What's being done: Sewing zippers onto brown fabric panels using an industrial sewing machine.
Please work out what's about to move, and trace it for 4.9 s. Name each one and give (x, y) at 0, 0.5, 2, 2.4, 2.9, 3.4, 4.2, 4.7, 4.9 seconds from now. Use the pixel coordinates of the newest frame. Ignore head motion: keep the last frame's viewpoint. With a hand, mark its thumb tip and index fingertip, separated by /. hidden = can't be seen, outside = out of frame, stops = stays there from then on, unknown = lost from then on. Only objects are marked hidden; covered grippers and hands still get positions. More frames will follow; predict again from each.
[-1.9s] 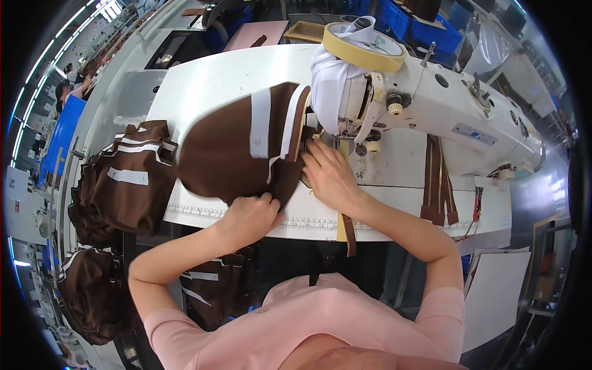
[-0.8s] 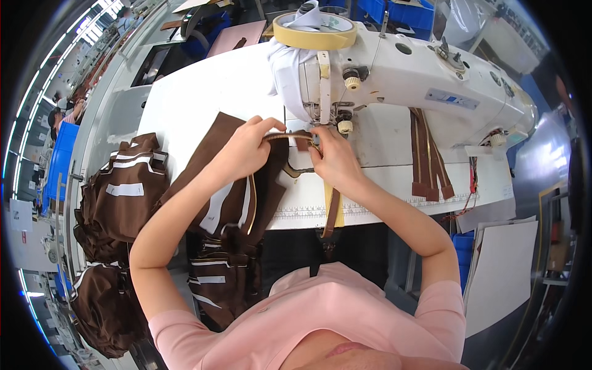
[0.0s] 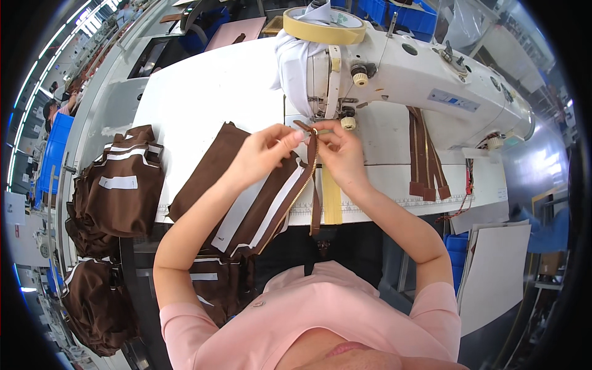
brown fabric pouch panel with zipper: (242, 194) (242, 194) (237, 195) (233, 195) (231, 197) (231, 194) (227, 181) stops
left hand: (303, 141)/(299, 141) (300, 124)/(299, 133) (276, 102)/(276, 101) (283, 112)/(285, 113) (292, 166)/(293, 146) (291, 169)/(291, 157) (265, 110)/(263, 106) (270, 162)/(278, 145) (273, 158)/(278, 150)
right hand: (312, 140)/(314, 129) (307, 142)/(314, 122) (296, 146)/(297, 143) (291, 159)/(294, 156) (297, 162)/(296, 159) (302, 161)/(298, 159) (307, 153)/(312, 150) (304, 147)/(307, 147) (305, 143)/(305, 146)

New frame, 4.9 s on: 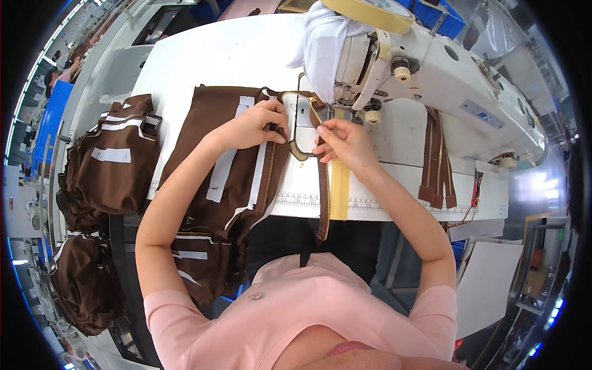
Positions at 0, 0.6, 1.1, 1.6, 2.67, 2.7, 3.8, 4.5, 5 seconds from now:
brown fabric pouch panel with zipper: (228, 165) (244, 169) (240, 175) (243, 174) (254, 173) (252, 173) (251, 169) (255, 168) (249, 175)
red-handled thread snips: (478, 188) (478, 188) (478, 188) (478, 188) (480, 186) (479, 183) (333, 149) (471, 178) (482, 204)
left hand: (280, 141)/(286, 133) (306, 141)/(303, 136) (304, 137)/(307, 141) (302, 128)/(309, 138) (312, 140)/(312, 140) (310, 140)/(311, 140) (315, 146)/(319, 141) (315, 144)/(316, 137) (307, 140)/(317, 125)
right hand: (317, 130)/(316, 132) (325, 142)/(323, 131) (307, 159)/(305, 149) (314, 148)/(318, 140) (482, 194)/(488, 178) (481, 198)/(488, 178) (341, 155)/(342, 147) (460, 172)/(468, 170) (311, 151)/(329, 143)

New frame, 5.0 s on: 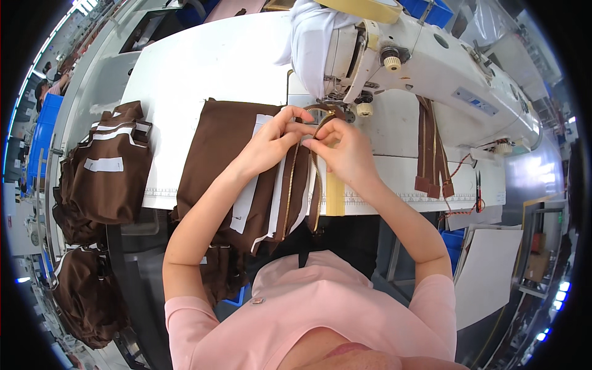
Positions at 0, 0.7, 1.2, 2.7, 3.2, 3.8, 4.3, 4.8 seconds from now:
brown fabric pouch panel with zipper: (240, 176) (220, 175) (243, 178) (249, 178) stops
left hand: (297, 137)/(307, 121) (265, 142)/(266, 135) (303, 148)/(302, 143) (298, 148)/(296, 142) (299, 152)/(299, 143) (302, 149)/(293, 136) (301, 151)/(294, 133) (301, 152)/(295, 131)
right hand: (302, 148)/(319, 138) (285, 133)/(288, 132) (313, 132)/(311, 139) (311, 140)/(309, 143) (312, 133)/(309, 139) (311, 144)/(308, 145) stops

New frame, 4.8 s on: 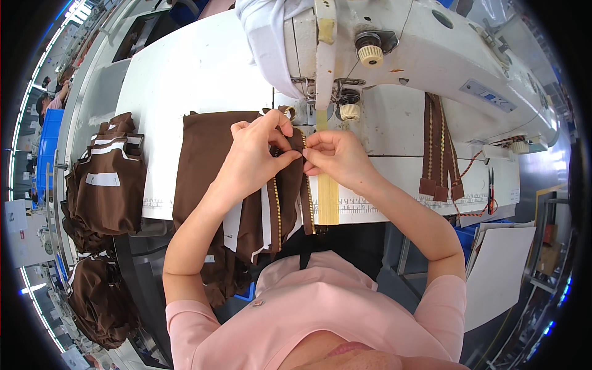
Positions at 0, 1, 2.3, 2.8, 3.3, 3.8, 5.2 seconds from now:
brown fabric pouch panel with zipper: (240, 189) (243, 181) (240, 153) (242, 150) (241, 151) (238, 145) (243, 133)
left hand: (292, 157)/(282, 136) (301, 128)/(292, 114) (294, 126)/(305, 108) (293, 128)/(307, 113) (293, 129)/(308, 112) (272, 215)/(281, 195) (294, 214)/(303, 203)
right hand: (303, 151)/(301, 151) (311, 141)/(311, 143) (337, 143)/(321, 117) (386, 91)/(389, 88) (379, 90)/(381, 90) (335, 221)/(319, 209) (328, 216)/(323, 209)

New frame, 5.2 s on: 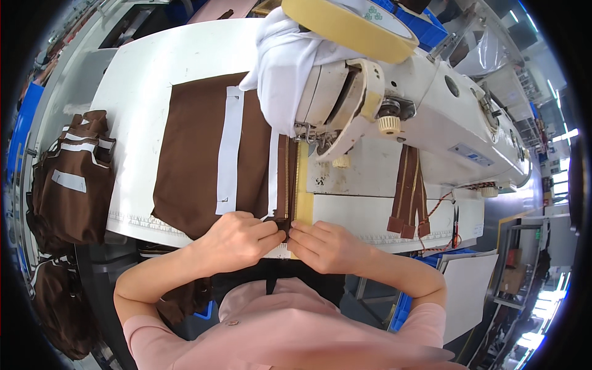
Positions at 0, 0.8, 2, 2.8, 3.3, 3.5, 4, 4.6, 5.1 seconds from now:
brown fabric pouch panel with zipper: (220, 155) (217, 100) (211, 96) (174, 155) (148, 191) (152, 189) (160, 191) (122, 176) (167, 184)
left hand: (266, 245)/(276, 235) (282, 164)/(283, 159) (280, 153)/(286, 146) (209, 186)/(209, 180) (189, 219)/(188, 212) (195, 214)/(200, 211) (197, 228)/(198, 225) (41, 90)/(50, 78) (226, 199)/(232, 193)
right hand: (299, 248)/(294, 241) (308, 177)/(305, 172) (305, 156)/(306, 152) (263, 190)/(253, 177) (201, 210)/(196, 199) (207, 211)/(213, 205) (217, 214)/(213, 207) (229, 205)/(231, 189) (253, 178)/(256, 159)

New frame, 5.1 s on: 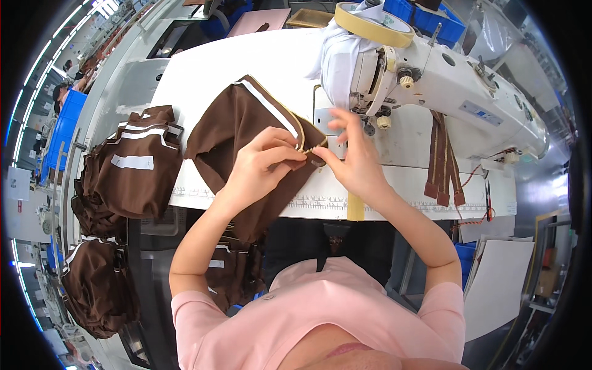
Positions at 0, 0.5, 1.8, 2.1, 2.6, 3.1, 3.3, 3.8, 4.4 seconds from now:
brown fabric pouch panel with zipper: (248, 148) (259, 201) (305, 199) (304, 205) (226, 249) (227, 260) (235, 248) hidden hidden
single brown zipper with gold teeth: hidden hidden hidden hidden hidden (425, 156) (435, 154) (418, 166) (357, 165)
bunch of brown zippers: (443, 162) (443, 162) (443, 162) (443, 162) (443, 162) (443, 162) (443, 162) (436, 171) (454, 148)
left hand: (295, 165)/(302, 156) (283, 175)/(283, 160) (310, 164)/(298, 109) (300, 147)/(291, 116) (172, 238)/(175, 221) (230, 257)/(217, 248) (248, 249)/(243, 241) (421, 144)/(421, 151) (339, 175)/(345, 175)
right hand: (317, 147)/(319, 132) (306, 181)/(304, 175) (328, 166)/(327, 164) (327, 168)/(328, 168) (287, 249)/(293, 238) (340, 217)/(332, 212) (425, 160)/(432, 162) (418, 154)/(421, 150) (423, 161)/(429, 152)

